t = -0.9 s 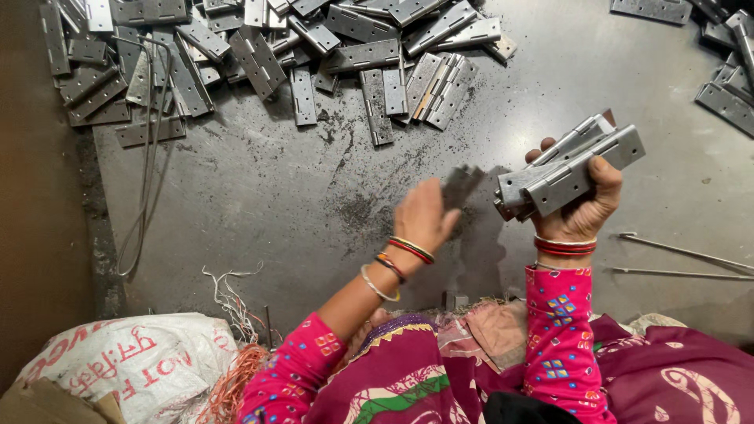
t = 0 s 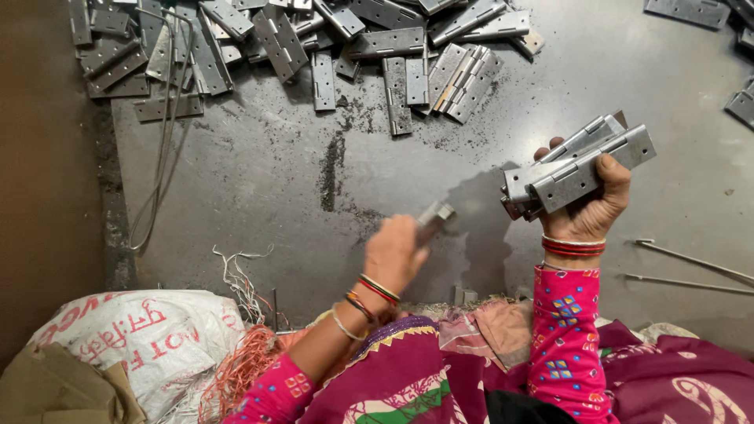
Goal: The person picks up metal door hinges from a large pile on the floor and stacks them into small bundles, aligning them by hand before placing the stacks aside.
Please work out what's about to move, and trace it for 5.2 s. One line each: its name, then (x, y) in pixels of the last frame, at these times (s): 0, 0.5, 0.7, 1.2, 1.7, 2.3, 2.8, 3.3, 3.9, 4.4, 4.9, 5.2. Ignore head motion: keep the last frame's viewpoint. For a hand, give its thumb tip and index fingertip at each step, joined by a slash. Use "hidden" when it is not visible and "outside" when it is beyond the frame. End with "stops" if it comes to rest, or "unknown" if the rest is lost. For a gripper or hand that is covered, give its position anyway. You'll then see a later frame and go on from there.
bundle of metal hinges: (576, 168) (513, 176) (440, 199) (434, 201) (412, 201) (432, 197) (426, 209) stops
metal door hinge: (431, 223) (323, 176) (388, 198) (399, 195) hidden hidden hidden hidden hidden hidden hidden hidden
left hand: (420, 247)/(409, 230) (345, 188)/(324, 183) (395, 199)/(376, 182) (413, 249)/(374, 172) (414, 219)/(400, 184) (414, 223)/(402, 184) (420, 224)/(420, 183) (416, 223)/(415, 194) (416, 223)/(413, 198) stops
right hand: (608, 159)/(598, 130) (531, 168)/(517, 145) (450, 188)/(441, 175) (424, 247)/(438, 173) (404, 231)/(414, 183) (422, 229)/(442, 178) (416, 241)/(429, 184) (419, 231)/(427, 194) (421, 228)/(425, 193) stops

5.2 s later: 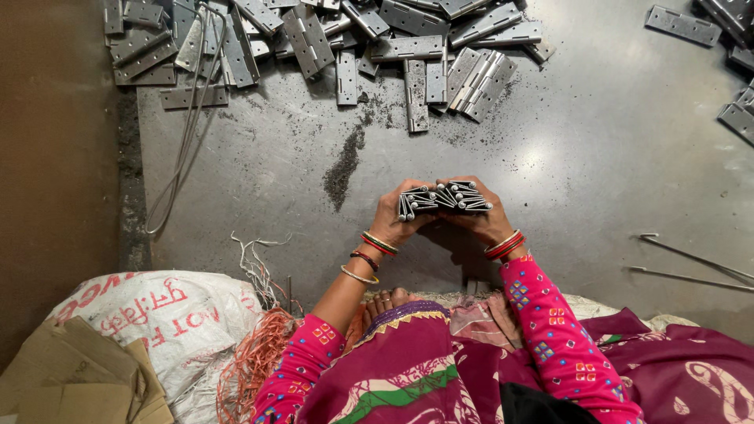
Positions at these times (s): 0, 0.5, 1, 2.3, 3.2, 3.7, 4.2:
bundle of metal hinges: (444, 199) (444, 199) (445, 199) (458, 181) (458, 191) (485, 198) (466, 172)
left hand: (437, 215)/(430, 189) (438, 215)/(432, 190) (438, 215)/(431, 190) (447, 204)/(449, 151) (452, 200)/(448, 162) (467, 210)/(468, 149) (457, 188)/(443, 159)
right hand: (443, 214)/(446, 183) (444, 213)/(448, 184) (443, 213)/(447, 183) (450, 212)/(466, 164) (447, 201)/(458, 170) (458, 216)/(485, 160) (464, 172)/(458, 164)

